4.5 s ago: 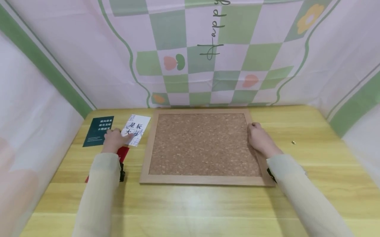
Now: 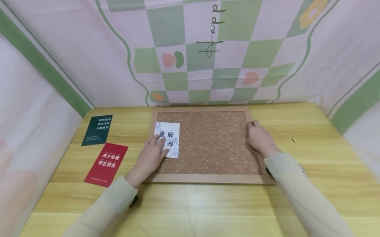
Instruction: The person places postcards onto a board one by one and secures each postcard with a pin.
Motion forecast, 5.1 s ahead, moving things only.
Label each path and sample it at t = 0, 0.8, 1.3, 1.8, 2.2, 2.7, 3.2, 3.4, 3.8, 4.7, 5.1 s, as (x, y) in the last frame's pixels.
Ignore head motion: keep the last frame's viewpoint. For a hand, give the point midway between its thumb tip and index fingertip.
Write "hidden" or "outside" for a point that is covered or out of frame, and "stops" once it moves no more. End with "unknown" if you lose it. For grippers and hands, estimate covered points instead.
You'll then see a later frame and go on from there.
right hand: (258, 127) (259, 128) (258, 125) (259, 126) (260, 126) (259, 126) (263, 126) (270, 122) (294, 121) (302, 139) (301, 138)

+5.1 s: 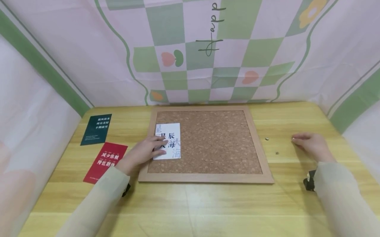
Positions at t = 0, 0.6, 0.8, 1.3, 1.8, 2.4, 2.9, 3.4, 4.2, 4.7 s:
small metal pin: (292, 139) (292, 139) (292, 139) (286, 132) (255, 115) (206, 116) (181, 124) (171, 127) (167, 128) (167, 128)
right hand: (301, 137) (301, 138) (301, 138) (293, 130) (264, 114) (214, 115) (189, 123) (179, 125) (175, 127) (175, 127)

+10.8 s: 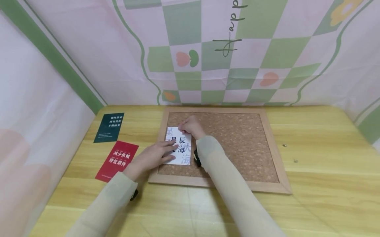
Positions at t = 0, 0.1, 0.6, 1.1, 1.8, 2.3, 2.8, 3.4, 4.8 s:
right hand: (187, 128) (187, 128) (187, 128) (187, 128) (187, 129) (188, 128) (188, 128) (187, 125) (187, 136)

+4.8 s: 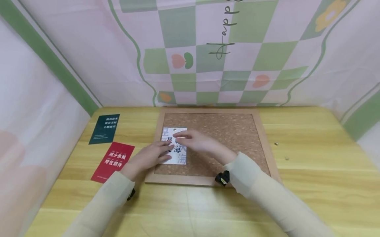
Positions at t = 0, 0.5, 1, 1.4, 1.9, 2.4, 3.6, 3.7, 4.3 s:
right hand: (183, 137) (196, 144) (230, 135) (261, 134) (271, 146) (273, 149) (272, 150) unknown

